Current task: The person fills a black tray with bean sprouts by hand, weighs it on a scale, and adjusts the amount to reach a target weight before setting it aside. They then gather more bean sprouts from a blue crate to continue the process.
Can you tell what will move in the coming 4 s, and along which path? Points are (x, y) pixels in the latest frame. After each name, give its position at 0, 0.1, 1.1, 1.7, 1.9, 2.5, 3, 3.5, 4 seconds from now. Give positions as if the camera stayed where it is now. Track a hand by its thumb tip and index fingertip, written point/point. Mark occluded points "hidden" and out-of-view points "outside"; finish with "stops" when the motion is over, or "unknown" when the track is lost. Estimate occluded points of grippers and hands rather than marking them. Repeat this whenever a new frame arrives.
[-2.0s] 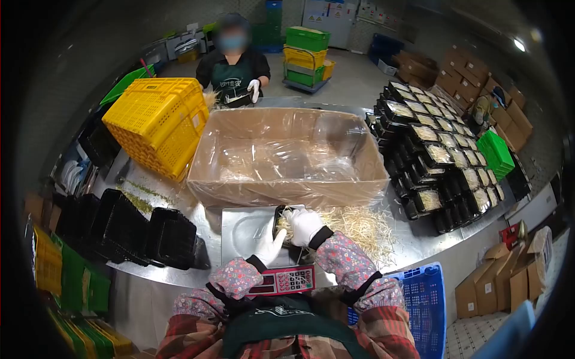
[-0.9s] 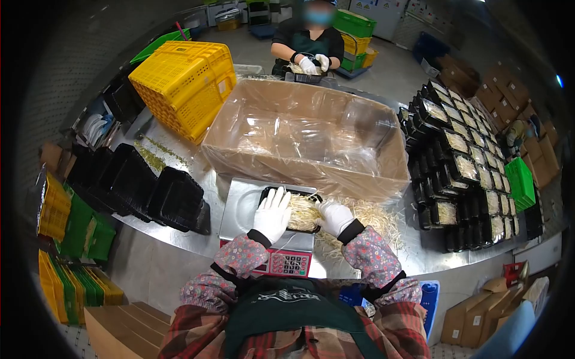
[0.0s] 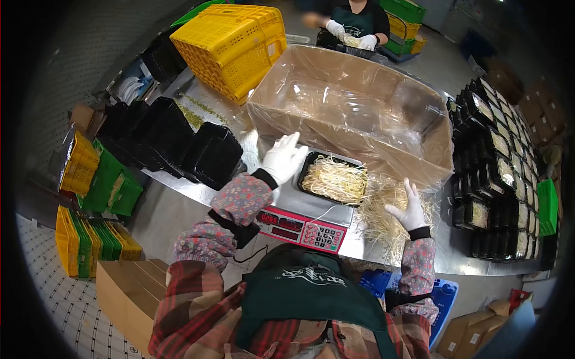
left hand: (304, 151)/(294, 134) (329, 170)/(320, 148) unknown
right hand: (387, 211)/(407, 181) (358, 198)/(382, 155) (353, 190)/(357, 186) (393, 207)/(403, 189) (345, 197)/(366, 168) (399, 191)/(404, 192) (307, 228)/(306, 217) (368, 201)/(383, 171) (354, 190)/(358, 186)

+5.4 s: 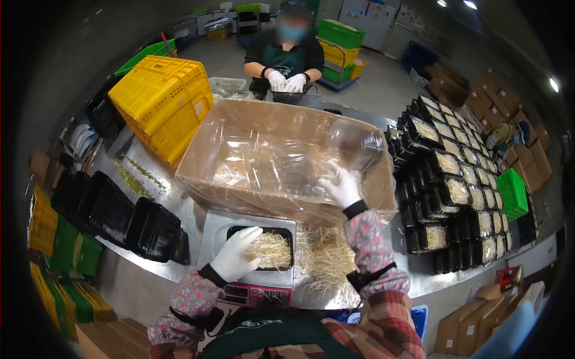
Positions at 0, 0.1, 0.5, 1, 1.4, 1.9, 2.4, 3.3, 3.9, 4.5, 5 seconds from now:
black plastic tray: (261, 249) (261, 249) (261, 249) (261, 249) (261, 249) (261, 249) (261, 249) (261, 249) (261, 249) (251, 239) (257, 242)
clear plastic lid: hidden hidden (328, 175) (347, 188) (256, 252) (178, 247) (253, 255) (260, 243) (257, 246) (246, 240) (254, 243)
left hand: (258, 258)/(260, 232) (242, 256)/(243, 231) (182, 272)/(178, 258) (181, 268)/(175, 253) (219, 250)/(216, 233) (176, 251)/(168, 233) (230, 263)/(226, 241) (236, 232)/(233, 227) (229, 264)/(235, 271) (243, 259)/(259, 269) (242, 259)/(256, 269)
right hand: (319, 182)/(331, 163) (328, 176)/(340, 159) (325, 191)/(330, 176) (361, 166)/(358, 163) (294, 255)/(287, 248) (322, 258)/(326, 259) (287, 258)/(292, 237) (293, 231)/(292, 233) (288, 253)/(299, 251) (225, 233)/(231, 216) (230, 236)/(236, 218)

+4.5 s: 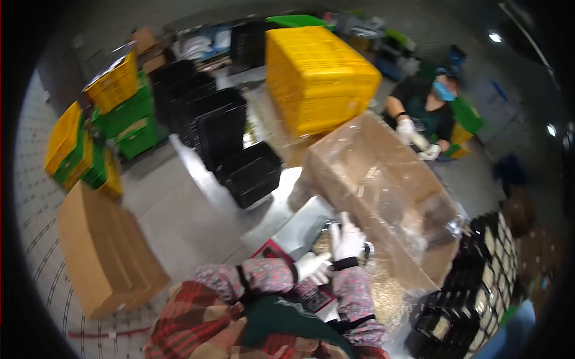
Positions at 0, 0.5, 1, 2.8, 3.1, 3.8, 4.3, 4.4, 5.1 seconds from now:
black plastic tray: (341, 242) (342, 247) (338, 268) hidden hidden hidden hidden hidden hidden
clear plastic lid: (342, 241) (345, 247) (343, 270) hidden hidden hidden hidden hidden hidden
black plastic tray: hidden hidden hidden hidden (286, 145) (405, 306) (398, 299) stops
right hand: (332, 226)/(345, 215) (335, 230)/(346, 219) (357, 277)/(358, 271) unknown

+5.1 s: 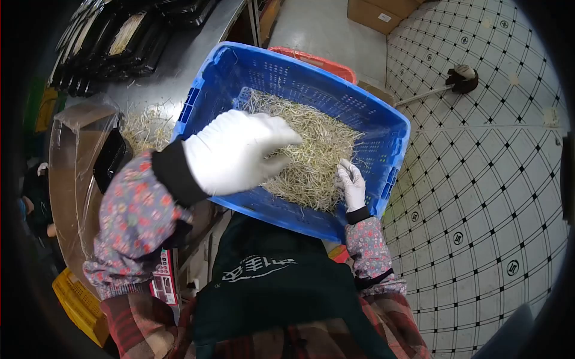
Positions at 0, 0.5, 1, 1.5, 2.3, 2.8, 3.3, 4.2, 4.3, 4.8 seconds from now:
left hand: (281, 163)/(297, 138) (258, 181)/(266, 145) (282, 132)/(288, 122) (270, 163)/(287, 163) (261, 171)/(284, 158) (263, 139)/(274, 116) (260, 168)/(274, 145) (291, 143)/(283, 136) (280, 138)/(270, 131) (275, 133)/(265, 122)
right hand: (340, 170)/(343, 160) (298, 192)/(286, 161) (317, 143)/(320, 133) (299, 173)/(294, 167) (291, 186)/(284, 162) (303, 138)/(313, 120) (286, 175)/(275, 165) (308, 152)/(325, 142) (315, 142)/(334, 138) (321, 130)/(330, 121)

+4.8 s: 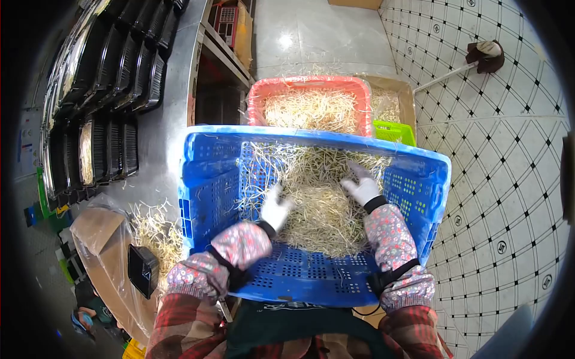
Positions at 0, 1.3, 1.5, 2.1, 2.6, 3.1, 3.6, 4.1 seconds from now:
black plastic tray: (143, 270) (143, 270) (143, 270) (143, 270) (143, 270) (136, 281) (163, 348) outside
handful of bean sprouts: hidden (340, 188) (339, 194) (325, 191) (335, 196) (302, 214) (165, 337) (180, 343)
left hand: (292, 199)/(278, 185) (314, 222)/(330, 205) (313, 224)/(324, 201) (184, 254)/(175, 238) (141, 303)/(142, 306) (141, 294)/(133, 294) (166, 354)/(154, 348) outside
right hand: (344, 182)/(351, 164) (350, 199)/(357, 179) (344, 206)/(354, 174) (330, 211)/(337, 182) (331, 219)/(327, 201) (306, 256)/(296, 227) (170, 354)/(154, 354) (166, 356)/(151, 355)

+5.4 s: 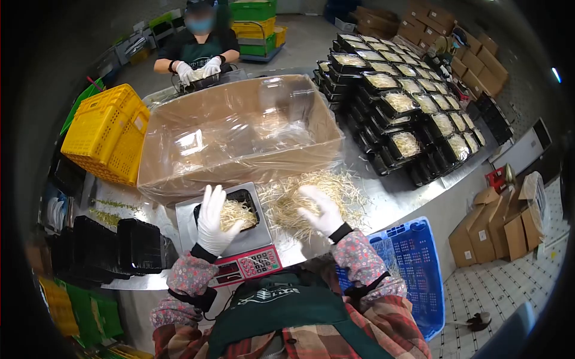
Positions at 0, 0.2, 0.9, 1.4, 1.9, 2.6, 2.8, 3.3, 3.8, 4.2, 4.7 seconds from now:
handful of bean sprouts: hidden hidden (310, 197) (323, 195) (330, 199) (353, 168) (330, 179) (315, 198) (309, 201) (307, 201) (304, 196)
left hand: (242, 225)/(229, 193) (306, 246)/(301, 204) (304, 209)/(292, 203) (314, 221)/(320, 200) (320, 214)/(326, 179) (315, 208)/(319, 199) (315, 206)/(329, 188) (307, 223)/(294, 210) (304, 250)/(304, 236) (270, 263)/(271, 246) (214, 223)/(210, 208)
right hand: (299, 214)/(303, 192) (319, 230)/(321, 193) (325, 199)/(313, 180) (334, 199)/(326, 169) (341, 208)/(336, 179) (361, 172)/(361, 169) (342, 190)/(342, 181) (321, 205)/(330, 174) (318, 213)/(325, 178) (314, 215)/(321, 180) (310, 209)/(313, 181)

